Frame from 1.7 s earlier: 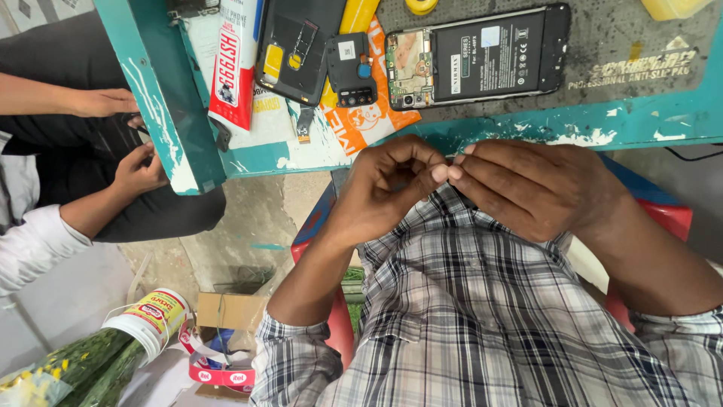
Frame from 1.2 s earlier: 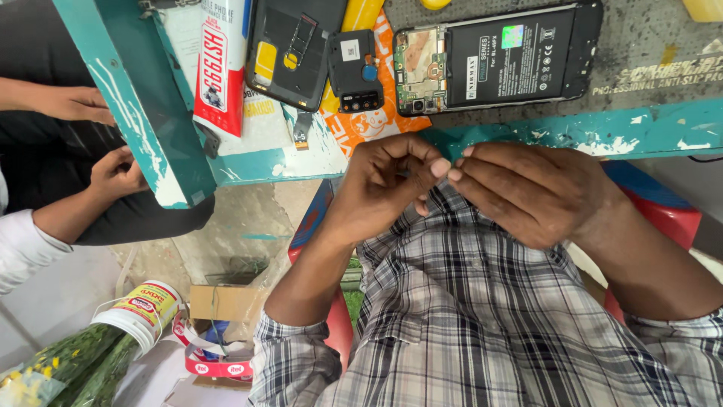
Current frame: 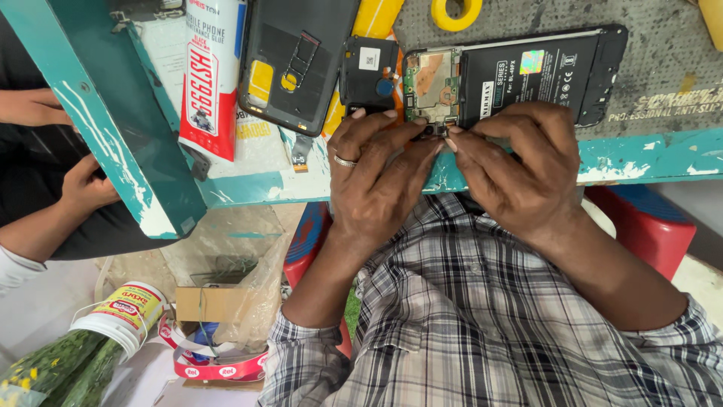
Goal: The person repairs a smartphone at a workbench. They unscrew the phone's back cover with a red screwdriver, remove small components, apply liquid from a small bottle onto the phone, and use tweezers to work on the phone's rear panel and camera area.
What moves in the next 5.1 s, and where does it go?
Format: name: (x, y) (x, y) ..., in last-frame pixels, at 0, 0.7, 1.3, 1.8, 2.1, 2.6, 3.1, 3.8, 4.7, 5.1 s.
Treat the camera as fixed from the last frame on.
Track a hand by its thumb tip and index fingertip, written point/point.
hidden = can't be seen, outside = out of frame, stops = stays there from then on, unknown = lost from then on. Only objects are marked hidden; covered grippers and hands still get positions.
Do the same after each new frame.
small black camera module: (435, 131) (423, 142) (423, 155) (442, 174) (440, 184) (443, 207) (444, 228) (526, 337) hidden hidden
black motherboard cover with blue dot: (371, 74) (371, 74) (371, 74) (371, 74) (371, 74) (371, 74) (371, 74) (397, 134) (467, 139) (464, 133)
left hand: (434, 151)/(429, 138) (425, 164)/(419, 151) (433, 173)/(417, 167) (448, 185)/(426, 190) (447, 193)/(425, 197) (448, 213)/(428, 215) (451, 228)/(428, 235) (423, 304)/(486, 289) (523, 322)/(559, 285) (502, 307)/(530, 270)
right hand: (457, 147)/(457, 131) (450, 153)/(448, 144) (456, 162)/(454, 142) (476, 182)/(468, 170) (482, 201)/(467, 181) (467, 194)/(486, 179) (473, 217)/(476, 200) (668, 307)/(721, 299) (694, 299)/outside (678, 280)/(722, 276)

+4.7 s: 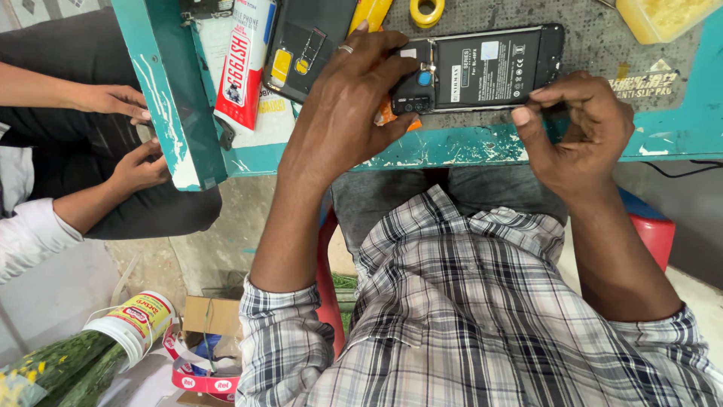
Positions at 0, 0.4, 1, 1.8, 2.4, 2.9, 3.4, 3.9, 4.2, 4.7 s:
black motherboard cover with blue dot: (415, 77) (415, 76) (419, 73) (420, 71) (421, 70) (420, 66) (413, 65) (414, 62) (412, 62) (408, 59)
left hand: (409, 122)/(409, 63) (398, 118)/(408, 80) (392, 104)/(392, 52) (386, 104)/(385, 67) (378, 100)/(379, 59) (373, 85)/(382, 58) (361, 80)/(369, 56) (368, 74)/(374, 51) stops
right hand: (521, 111)/(543, 94) (514, 103)/(535, 93) (481, 96)/(499, 90) (420, 65)/(419, 57) (414, 84)/(395, 68) (410, 66)/(392, 45) (405, 70)/(386, 48) (418, 68)/(391, 41) (415, 66)/(390, 39) (404, 60)/(384, 38)

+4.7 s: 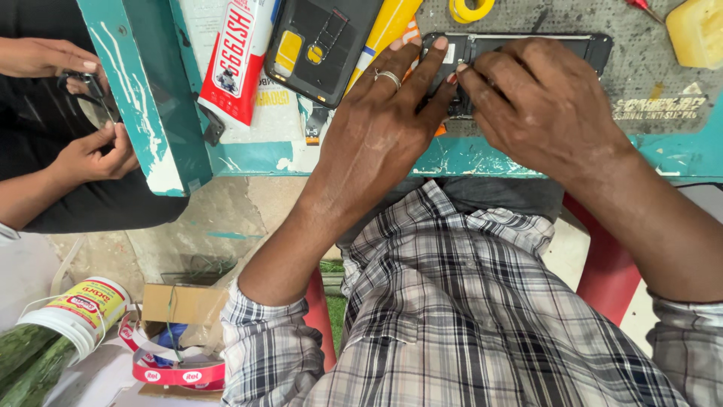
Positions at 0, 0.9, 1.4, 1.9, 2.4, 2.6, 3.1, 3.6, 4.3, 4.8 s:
black motherboard cover with blue dot: (452, 72) (453, 77) (456, 79) (472, 89) (464, 105) (472, 98) (492, 90) (495, 83) stops
red screwdriver: (638, 3) hidden hidden hidden hidden hidden hidden outside (403, 35) (341, 51)
left hand: (434, 105)/(447, 78) (441, 111)/(452, 83) (443, 121)/(453, 91) (473, 140)/(485, 103) (457, 155)/(455, 130) (461, 138)/(476, 103) (510, 144)/(523, 107) (524, 148)/(541, 105) (460, 170)/(467, 153) (454, 165)/(454, 161)
right hand: (480, 93)/(464, 67) (475, 69)/(490, 53) (493, 70)/(496, 56) (502, 147)/(516, 83) (493, 163)/(510, 109) (508, 161)/(534, 109) (532, 157)/(548, 146) outside (384, 125)/(381, 89) (331, 106)/(319, 72)

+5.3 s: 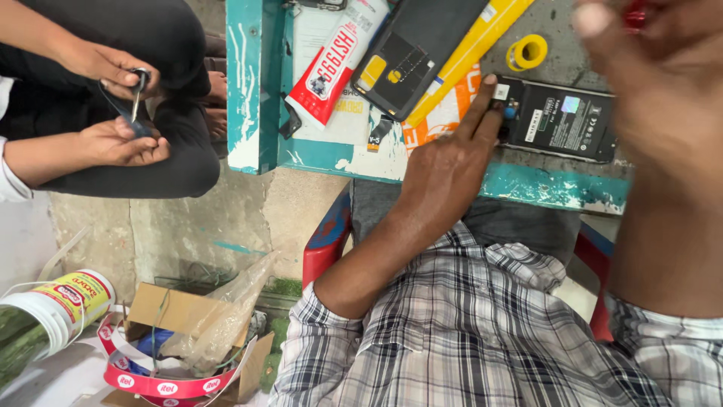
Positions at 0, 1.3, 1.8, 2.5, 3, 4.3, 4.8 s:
red screwdriver: (635, 17) (556, 143) (619, 98) (620, 144) (623, 149) (618, 151) (609, 151)
left hand: (478, 142)/(488, 111) (508, 147)/(516, 90) (509, 148)/(518, 91) (511, 147)/(521, 94) (510, 146)/(517, 98) (508, 146)/(516, 95) (509, 143)/(518, 87)
right hand: (595, 38)/(604, 40) (538, 141)/(570, 125) (615, 135)/(634, 89) (577, 145)/(678, 143) (580, 146)/(686, 145) (573, 150)/(677, 151) (570, 150)/(666, 152)

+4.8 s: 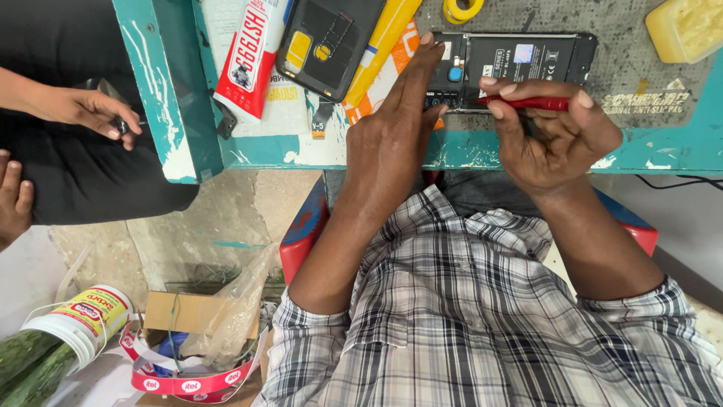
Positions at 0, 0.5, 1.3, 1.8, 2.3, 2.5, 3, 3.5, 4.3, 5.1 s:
red screwdriver: (531, 103) (530, 103) (482, 87) (484, 86) (487, 69) (479, 71) (479, 95) (478, 106) (471, 95) (472, 101)
left hand: (438, 107)/(429, 45) (437, 107)/(430, 45) (439, 108)/(428, 52) (439, 109)/(430, 49) (454, 133)/(477, 105) (451, 138)/(469, 117) (447, 151)/(456, 120) (447, 152)/(454, 115) (457, 156)/(459, 116) (459, 153)/(455, 117)
right hand: (498, 106)/(580, 97) (499, 104)/(576, 98) (480, 104)/(503, 75) (475, 110)/(506, 75) (483, 86)/(506, 55) (486, 98)/(495, 77) (469, 110)/(504, 86) (465, 120)/(500, 99) (460, 115)/(482, 85) (465, 125)/(490, 96)

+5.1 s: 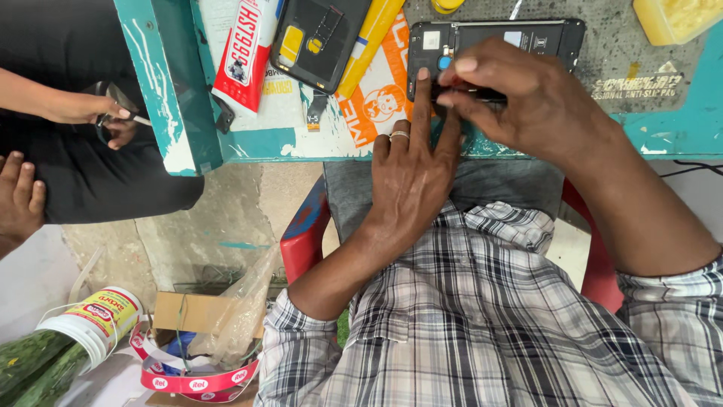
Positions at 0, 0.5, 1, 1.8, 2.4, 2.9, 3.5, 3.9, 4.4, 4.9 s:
red screwdriver: (456, 78) (464, 87) (542, 68) (649, 97) (662, 101) (679, 108) (512, 126) (473, 124) stops
black phone back cover: (322, 28) (322, 28) (322, 28) (322, 28) (322, 28) (322, 28) (322, 28) (372, 4) (389, 14) (386, 14)
left hand: (451, 138)/(445, 101) (456, 140)/(446, 103) (450, 149)/(450, 104) (489, 124)/(441, 87) (430, 75)/(444, 24) (440, 72)/(453, 26) (441, 105)/(447, 65) (343, 96)/(336, 73) (367, 122)/(368, 89) (354, 117)/(357, 88)
right hand: (452, 106)/(471, 70) (455, 91)/(479, 71) (493, 93)/(502, 85) (594, 103)/(678, 98) (602, 105)/outside (614, 100)/(644, 94) (515, 111)/(504, 93) (460, 108)/(455, 88) (459, 107)/(457, 89) (456, 106)/(452, 83)

